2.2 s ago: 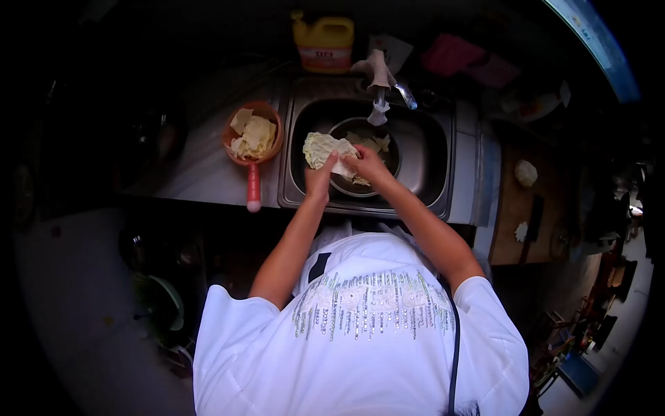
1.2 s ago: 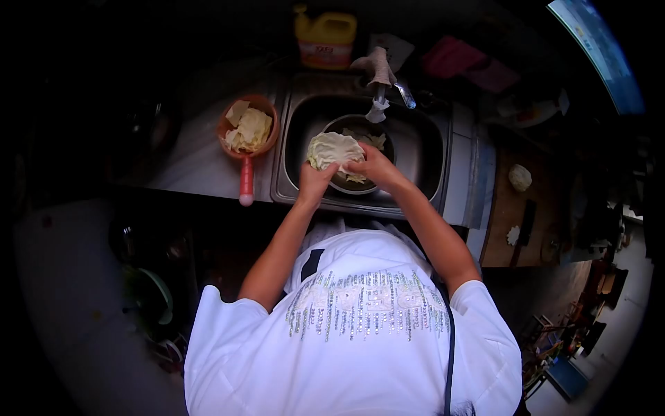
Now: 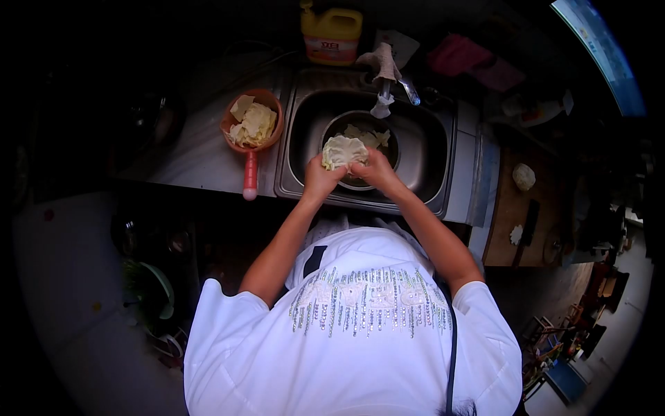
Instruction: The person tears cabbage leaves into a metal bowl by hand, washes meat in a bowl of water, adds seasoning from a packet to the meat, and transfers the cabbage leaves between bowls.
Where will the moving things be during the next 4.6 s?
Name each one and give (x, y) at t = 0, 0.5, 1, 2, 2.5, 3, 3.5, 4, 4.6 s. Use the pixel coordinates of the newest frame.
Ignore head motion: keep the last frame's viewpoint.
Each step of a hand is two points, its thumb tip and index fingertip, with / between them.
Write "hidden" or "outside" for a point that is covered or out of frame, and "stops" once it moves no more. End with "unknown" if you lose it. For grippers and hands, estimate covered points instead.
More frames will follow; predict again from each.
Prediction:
left hand: (345, 168)/(339, 157) (343, 160)/(341, 157) (347, 158)/(351, 170) (342, 150)/(344, 166) (345, 150)/(354, 149) (355, 146)/(351, 142) (352, 153)/(352, 149) (341, 150)/(342, 148) (344, 155)/(345, 149)
right hand: (351, 165)/(348, 153) (349, 155)/(347, 163) (354, 159)/(350, 164) (370, 164)/(372, 168) (373, 160)/(376, 166) (362, 147)/(359, 152) (364, 160)/(361, 158) (373, 152)/(381, 132) (356, 146)/(358, 141)

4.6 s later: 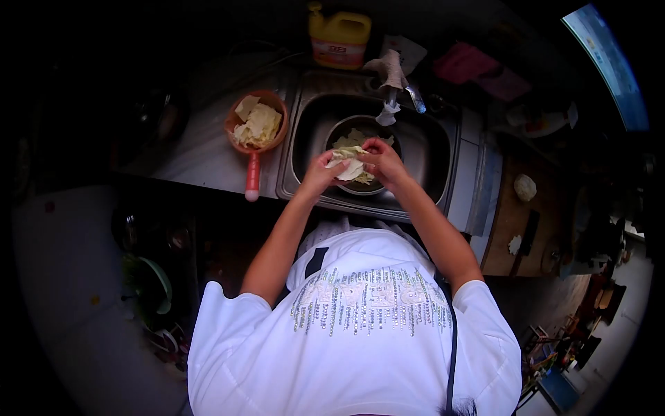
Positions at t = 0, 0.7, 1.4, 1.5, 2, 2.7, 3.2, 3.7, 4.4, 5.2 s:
small ragged white cabbage leaf: hidden hidden hidden (242, 130) (242, 112) (340, 162) (351, 168) (339, 169) (343, 168) (345, 164)
left hand: (348, 161)/(349, 155) (322, 145)/(327, 147) (284, 134)/(282, 123) (261, 130)/(256, 120) (236, 117)/(238, 116) (330, 160)/(325, 149) (342, 168)/(339, 166) (332, 168)/(330, 161) (339, 169)/(334, 165) (336, 162)/(336, 162)
right hand: (360, 153)/(362, 148) (359, 161)/(355, 155) (383, 164)/(384, 148) (380, 166)/(380, 153) (357, 163)/(354, 159) (348, 141)/(334, 137) (365, 149)/(366, 137) (350, 152)/(348, 140) (343, 155)/(341, 155) (342, 164)/(341, 161)

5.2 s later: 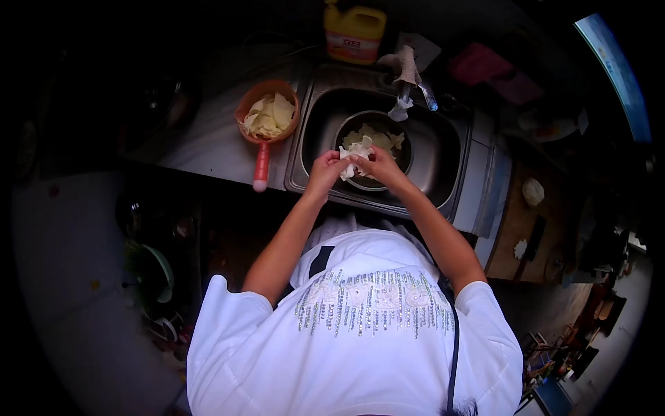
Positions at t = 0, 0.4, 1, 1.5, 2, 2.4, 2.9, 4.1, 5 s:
small ragged white cabbage leaf: (355, 157) (361, 161) (360, 172) (343, 150) hidden hidden hidden hidden hidden
small smooth cabbage leaf: hidden hidden hidden hidden (257, 107) (245, 94) (320, 116) (355, 153) hidden
left hand: (346, 155)/(347, 155) (360, 158)/(364, 164) (353, 168)/(364, 169) (348, 144)/(346, 141) (255, 114)/(248, 101) (239, 98)/(239, 100) (311, 123)/(316, 119) (352, 153)/(357, 147) (269, 110)/(271, 105)
right hand: (353, 157)/(352, 154) (362, 157)/(358, 161) (363, 163)/(363, 169) (393, 160)/(395, 163) (386, 166)/(385, 160) (382, 166)/(378, 162) (338, 126)/(333, 123) (389, 146)/(385, 143) (356, 148)/(352, 142)

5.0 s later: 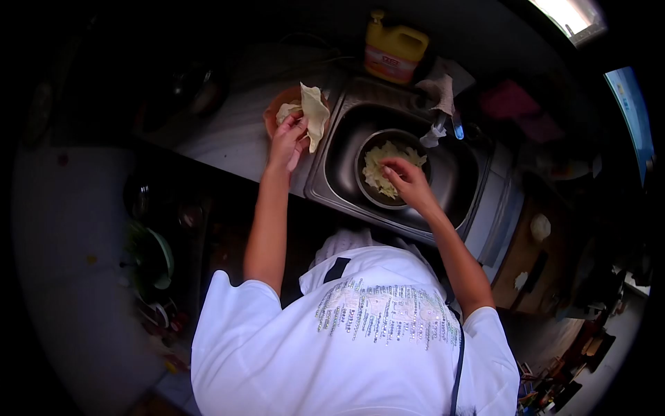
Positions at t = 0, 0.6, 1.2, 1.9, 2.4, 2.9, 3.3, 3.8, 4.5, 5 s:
long pale cabbage leaf: (313, 114) (383, 165) (392, 173) (386, 178) (386, 176) (368, 191) hidden hidden hidden hidden
curled white cabbage leaf: hidden hidden hidden hidden hidden hidden (288, 117) (277, 109) (386, 166) (424, 182)
left hand: (304, 118)/(306, 113) (367, 146)/(393, 154) (395, 170)/(396, 164) (388, 179)/(384, 168) (384, 174)/(386, 170) (371, 183)/(375, 181) (384, 174)/(378, 150) (264, 107)/(262, 104) (372, 160)/(370, 145) (391, 153)/(394, 164)
right hand: (386, 169)/(382, 163) (400, 147)/(401, 151) (399, 165)/(399, 160) (387, 171)/(386, 166) (392, 170)/(383, 167) (404, 183)/(397, 180) (422, 173)/(422, 166) (410, 192)/(409, 182) (396, 172)/(392, 158) (437, 197)/(433, 186)

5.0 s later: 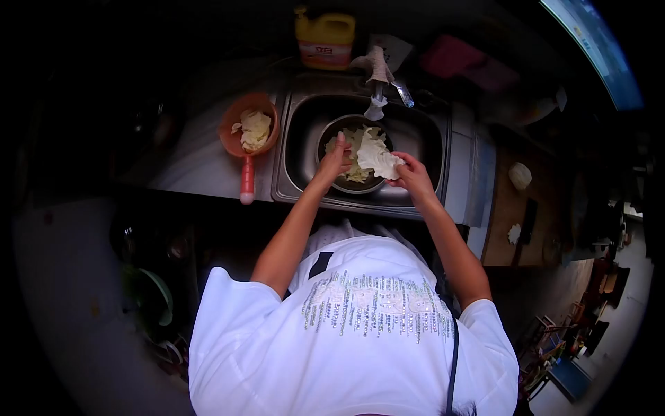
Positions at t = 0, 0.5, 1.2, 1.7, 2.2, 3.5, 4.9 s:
curled white cabbage leaf: (378, 155) (375, 159) (387, 154) (360, 158) (354, 160) hidden hidden
left hand: (341, 136)/(349, 147) (374, 161)/(370, 170) (340, 146)/(342, 165) (369, 151)/(370, 165) (360, 157)/(365, 161) (238, 122)/(235, 120) (237, 114)/(243, 110)
right hand: (396, 167)/(391, 157) (386, 158)/(383, 154) (394, 152)/(390, 155) (372, 149)/(369, 157) (367, 151)/(366, 166) (365, 168)/(358, 167) (337, 151)/(329, 153)

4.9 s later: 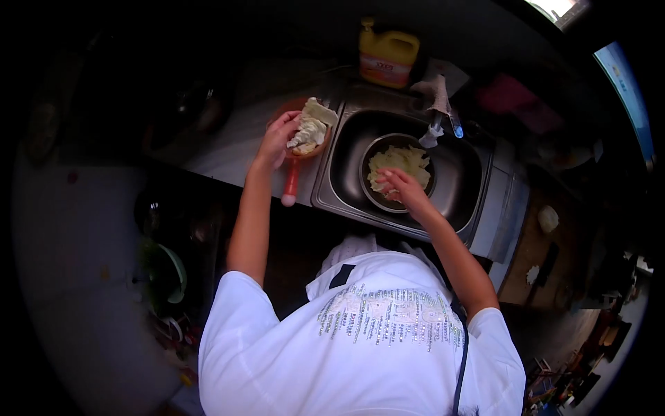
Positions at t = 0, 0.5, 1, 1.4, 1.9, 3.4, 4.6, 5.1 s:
crumpled cabbage leaf: (310, 127) (371, 178) (390, 168) (392, 168) hidden hidden hidden hidden
broad frilly cabbage leaf: hidden (306, 132) (306, 132) (306, 132) (306, 132) (306, 132) (379, 164) (382, 171)
left hand: (296, 118)/(302, 114) (377, 179)/(377, 164) (389, 172)/(382, 160) (393, 174)/(387, 170) (381, 164)/(373, 142) (348, 155)/(337, 144) (359, 180)/(369, 174) (381, 167)/(380, 160)
right hand: (388, 172)/(380, 172) (405, 154)/(405, 152) (395, 164)/(394, 163) (397, 161)/(396, 161) (415, 172)/(421, 164) (405, 171)/(412, 162) (395, 156)/(389, 158) (399, 176)/(396, 169)

